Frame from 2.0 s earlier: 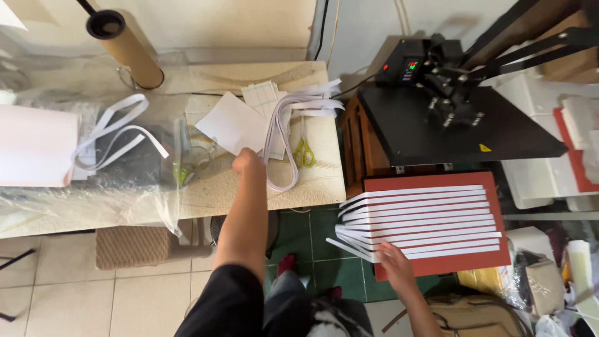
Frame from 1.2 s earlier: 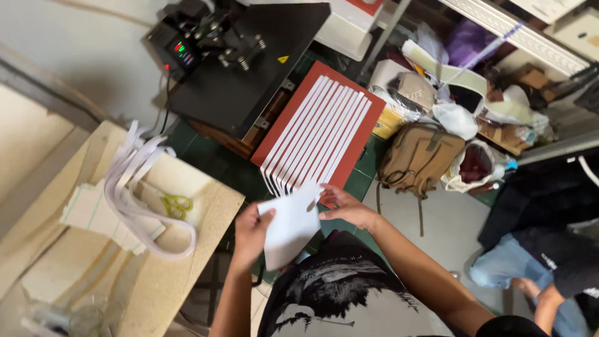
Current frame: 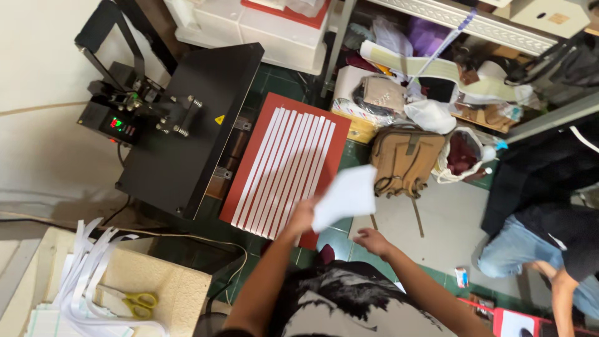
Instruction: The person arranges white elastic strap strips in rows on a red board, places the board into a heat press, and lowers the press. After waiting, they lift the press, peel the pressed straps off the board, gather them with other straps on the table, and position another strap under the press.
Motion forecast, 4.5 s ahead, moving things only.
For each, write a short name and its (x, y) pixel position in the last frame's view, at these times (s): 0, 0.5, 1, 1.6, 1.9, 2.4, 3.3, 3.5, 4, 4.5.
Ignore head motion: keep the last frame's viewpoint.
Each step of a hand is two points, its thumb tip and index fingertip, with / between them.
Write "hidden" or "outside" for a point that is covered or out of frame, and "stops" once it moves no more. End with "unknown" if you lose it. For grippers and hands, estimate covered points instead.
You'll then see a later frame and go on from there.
white paper sheet: (344, 198) (373, 252) (272, 178) (278, 171) (360, 249) (328, 270) (331, 286) (304, 270) (275, 249) (335, 143)
left hand: (318, 208)/(316, 198) (344, 234)/(353, 227) (281, 178)/(284, 182) (267, 178)/(275, 170) (336, 244)/(347, 245) (308, 274)/(315, 271) (309, 279)/(312, 266) (278, 262)/(274, 264) (248, 275)/(252, 273) (270, 263)/(271, 266)
right hand: (347, 236)/(351, 229) (383, 252)/(386, 248) (374, 282)/(378, 278) (364, 287)/(373, 287) (369, 286)/(374, 282) (377, 326)/(378, 320) (356, 287)/(350, 280) (326, 270)/(326, 267) (295, 248)/(295, 243) (332, 158)/(334, 153)

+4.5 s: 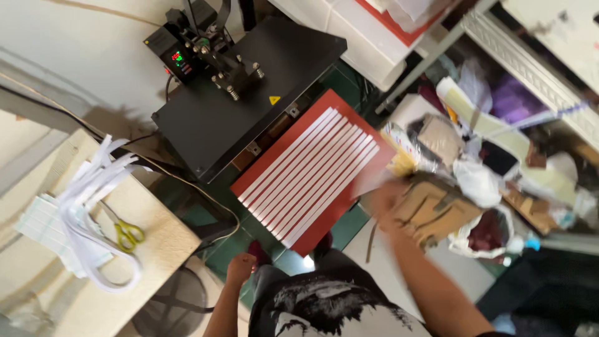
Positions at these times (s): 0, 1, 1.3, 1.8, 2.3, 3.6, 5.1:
white paper sheet: (374, 170) (457, 128) (290, 254) (287, 244) (274, 220) (221, 218) (335, 171)
left hand: (258, 252)/(258, 255) (249, 233)/(248, 230) (250, 237)/(255, 238) (239, 246)/(252, 244) (261, 233)/(254, 231) (232, 228)/(218, 217) (314, 182)/(314, 171)
right hand: (364, 184)/(368, 180) (445, 130)/(453, 123) (318, 224)/(308, 220) (310, 213)/(302, 213) (330, 197)/(332, 183) (390, 189)/(388, 181) (390, 215)/(386, 212)

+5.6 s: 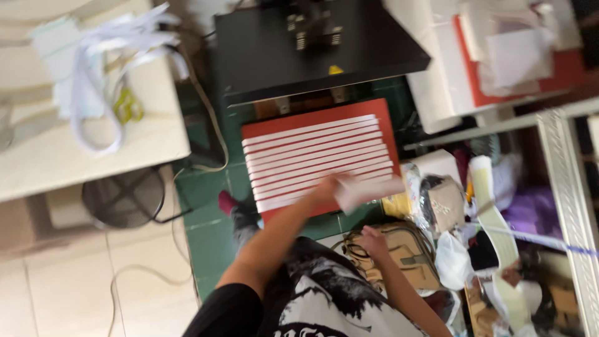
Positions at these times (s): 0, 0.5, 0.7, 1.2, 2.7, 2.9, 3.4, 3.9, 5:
white paper sheet: (367, 192) (256, 201) (254, 217) (419, 191) (104, 114) (92, 113) stops
set of white strap strips: (318, 161) (318, 161) (318, 161) (318, 161) (318, 161) (318, 161) (318, 161) (294, 183) (290, 184)
left hand: (331, 186)/(340, 180) (234, 204)/(239, 193) (236, 214)/(248, 200) (239, 205)/(238, 190) (111, 150)/(122, 159) (178, 185)/(177, 188) (234, 153)/(236, 145) (239, 198)/(241, 181) (224, 234)/(228, 229)
right hand: (354, 227)/(355, 221) (345, 230)/(342, 225) (331, 220)/(336, 207) (415, 184)/(443, 191) (281, 230)/(286, 222) (273, 258)/(279, 250) (234, 219)/(248, 221) (243, 215)/(245, 216) (225, 233)/(232, 228)

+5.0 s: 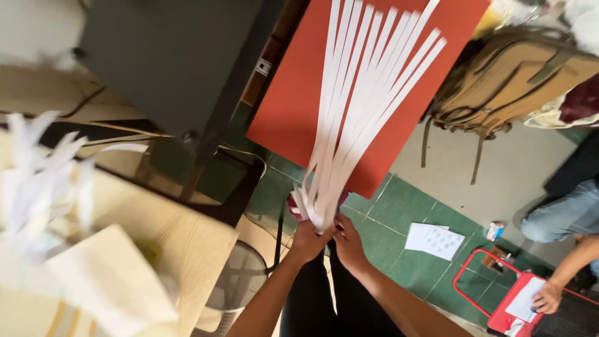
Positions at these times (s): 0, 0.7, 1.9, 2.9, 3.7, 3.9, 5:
set of white strap strips: (351, 126) (353, 195) (453, 123) outside outside outside outside
left hand: (334, 228)/(332, 219) (348, 229)/(335, 215) (300, 183)/(312, 179) outside outside outside outside
right hand: (332, 225)/(332, 212) (338, 209)/(324, 206) (450, 129)/(419, 124) outside outside outside outside

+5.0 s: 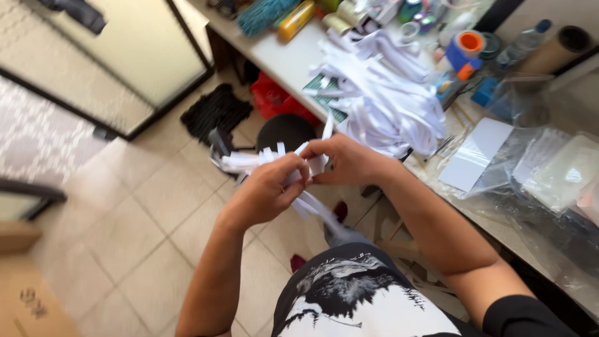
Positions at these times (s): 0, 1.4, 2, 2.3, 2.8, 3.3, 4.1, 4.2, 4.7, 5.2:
set of white strap strips: (281, 168) (398, 76) (381, 110) (394, 103) (394, 103) hidden hidden hidden hidden hidden
left hand: (304, 185)/(302, 177) (375, 93)/(377, 92) (332, 121)/(338, 118) (332, 121)/(342, 109) (407, 204)/(413, 201) outside outside outside outside outside
right hand: (316, 182)/(306, 161) (426, 132)/(435, 126) (405, 163)/(403, 157) (396, 186)/(404, 176) (417, 268)/(426, 269) outside outside outside outside outside

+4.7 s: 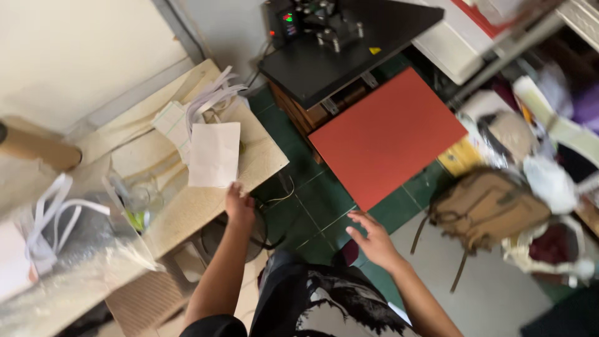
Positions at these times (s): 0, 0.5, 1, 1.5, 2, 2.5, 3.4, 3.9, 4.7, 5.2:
white paper sheet: (214, 154) (213, 151) (155, 115) (128, 136) (110, 112) stops
looped bundle of white straps: (212, 98) (212, 98) (212, 98) (212, 98) (190, 124) (185, 109) (98, 139) (150, 145) (155, 166) (155, 166)
small bunch of white straps: hidden hidden hidden hidden hidden hidden (204, 120) (226, 99) (220, 137) (200, 158)
left hand: (234, 184)/(236, 179) (229, 179)/(231, 176) (154, 142)/(153, 135) (202, 173)/(186, 181) (240, 174)/(236, 173) (220, 154)/(217, 155) (100, 147)/(94, 148) (164, 125)/(157, 117) (203, 135)/(203, 132) (154, 149)/(130, 162)
right hand: (349, 229)/(350, 215) (346, 199)/(342, 189) (334, 174)/(332, 166) (297, 172)/(296, 165) (266, 172)/(264, 168) (223, 150)/(222, 153) (211, 128)/(209, 129) (234, 68)/(231, 71) (209, 129)/(211, 130) (230, 26)/(226, 28)

